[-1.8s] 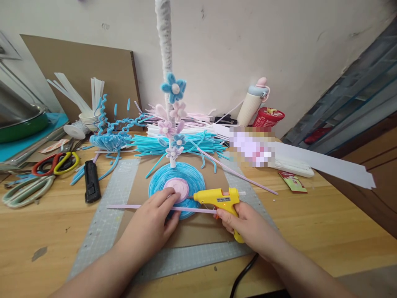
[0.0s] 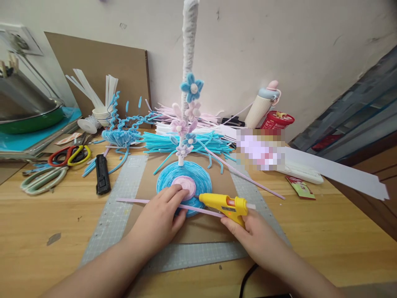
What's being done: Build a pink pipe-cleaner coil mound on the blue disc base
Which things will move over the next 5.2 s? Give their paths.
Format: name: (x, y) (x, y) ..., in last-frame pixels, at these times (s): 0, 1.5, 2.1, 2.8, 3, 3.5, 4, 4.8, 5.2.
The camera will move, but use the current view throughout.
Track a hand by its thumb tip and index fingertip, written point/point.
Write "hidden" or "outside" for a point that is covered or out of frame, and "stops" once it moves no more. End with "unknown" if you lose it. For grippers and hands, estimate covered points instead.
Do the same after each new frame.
yellow hot glue gun: (228, 206) (228, 206) (231, 205) (230, 206) (228, 205) (224, 208) (219, 217) (218, 214) (218, 214)
pink pipe cleaner: (171, 204) (171, 205) (172, 205) (172, 205) (171, 204) (171, 205) (171, 206) (172, 202) (117, 202)
left hand: (181, 208)/(191, 194) (181, 208)/(192, 196) (182, 208)/(192, 196) (181, 208)/(192, 195) (181, 208)/(192, 195) (181, 209)/(193, 196) (180, 208)/(193, 195) (176, 202)/(185, 195) (141, 185)/(140, 166)
right hand: (220, 216)/(210, 203) (222, 214)/(213, 202) (224, 213)/(216, 203) (223, 213)/(215, 202) (221, 212)/(213, 201) (220, 217)/(217, 215) (222, 225)/(219, 225) (220, 223)/(218, 224) (222, 225)/(222, 225)

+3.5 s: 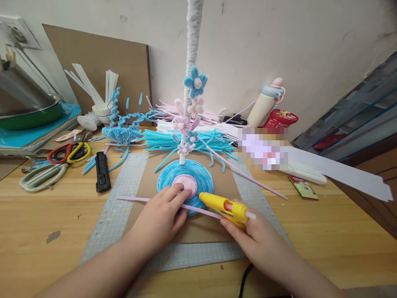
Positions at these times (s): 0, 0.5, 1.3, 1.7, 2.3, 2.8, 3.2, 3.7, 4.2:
yellow hot glue gun: (226, 208) (221, 217) (220, 214) (220, 213) (221, 212) (220, 211) (220, 211) (221, 211) (216, 221)
pink pipe cleaner: (172, 204) (172, 204) (173, 201) (117, 200) stops
left hand: (182, 208)/(194, 195) (181, 207)/(194, 194) (177, 201)/(186, 193) (141, 183)/(141, 164) (186, 184)/(186, 184) (178, 200)/(187, 185) (192, 199)/(202, 183) (186, 210)/(203, 186) (183, 210)/(202, 186)
right hand: (223, 217)/(219, 215) (224, 225)/(221, 225) (222, 223)/(220, 223) (224, 225)/(224, 225) (224, 224)/(223, 224) (224, 223)/(223, 223) (224, 222)/(223, 222) (225, 222)/(224, 222) (230, 234)/(221, 230)

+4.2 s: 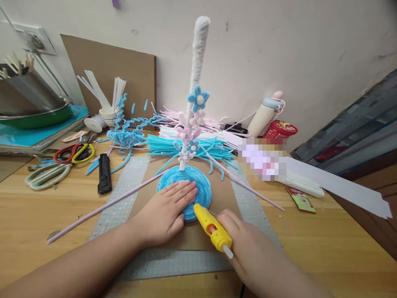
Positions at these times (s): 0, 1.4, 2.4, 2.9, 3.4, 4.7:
yellow hot glue gun: (213, 228) (225, 212) (226, 211) (227, 211) (228, 210) (230, 207)
pink pipe cleaner: (116, 200) (104, 203) (124, 219) (131, 233) (186, 205) (197, 210)
left hand: (181, 216)/(200, 193) (139, 182)/(138, 188) (173, 211)/(183, 210) (178, 214)/(192, 208) (176, 217)/(187, 209) (184, 223)/(197, 214)
right hand: (225, 242)/(217, 238) (220, 222)/(211, 210) unknown

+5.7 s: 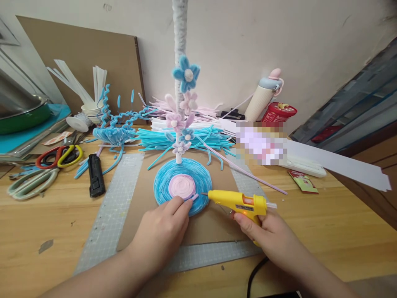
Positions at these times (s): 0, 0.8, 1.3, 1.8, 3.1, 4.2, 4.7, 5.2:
yellow hot glue gun: (242, 204) (233, 204) (231, 204) (231, 202) (230, 202) (229, 201) (229, 197) (230, 197)
pink pipe cleaner: (192, 199) (191, 198) (191, 197) (190, 197) (133, 188) (148, 185) (152, 189) (145, 196)
left hand: (182, 211)/(191, 205) (181, 211)/(188, 208) (181, 210)/(189, 207) (181, 210)/(189, 207) (163, 202)/(179, 206) (170, 201)/(174, 204) (169, 211)/(188, 203) (178, 208)/(185, 207)
right hand: (233, 211)/(227, 208) (226, 211)/(217, 201) (224, 210)/(215, 199) (224, 211)/(215, 199) (222, 208)/(214, 200) (223, 208)/(214, 200) (223, 206)/(216, 199) (223, 205)/(217, 203)

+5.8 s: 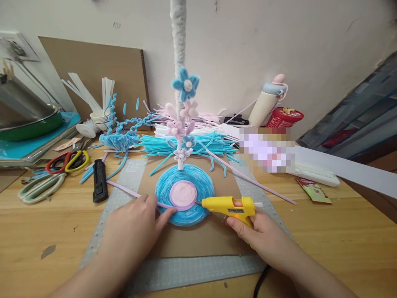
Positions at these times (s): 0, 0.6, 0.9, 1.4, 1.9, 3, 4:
pink pipe cleaner: (155, 203) (169, 190) (167, 191) (167, 191) (168, 190) (172, 182) (178, 172)
left hand: (170, 208)/(153, 216) (171, 205)/(169, 188) (170, 203)/(168, 190) (171, 203)/(169, 202) (170, 202)/(170, 202) (167, 206)/(182, 187) (180, 191)/(188, 187)

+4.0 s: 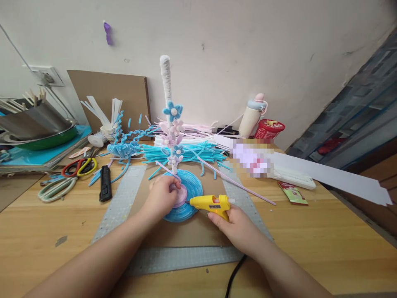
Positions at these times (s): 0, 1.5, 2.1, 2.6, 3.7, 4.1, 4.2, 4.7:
pink pipe cleaner: (172, 175) (172, 171) (176, 175) (178, 179) (170, 183) stops
left hand: (173, 191)/(180, 189) (178, 192)/(189, 182) (185, 196)/(197, 190) (173, 185)/(181, 182) (165, 191)/(168, 190) (166, 200)/(172, 191) (166, 200)/(172, 191) (166, 199)/(169, 185)

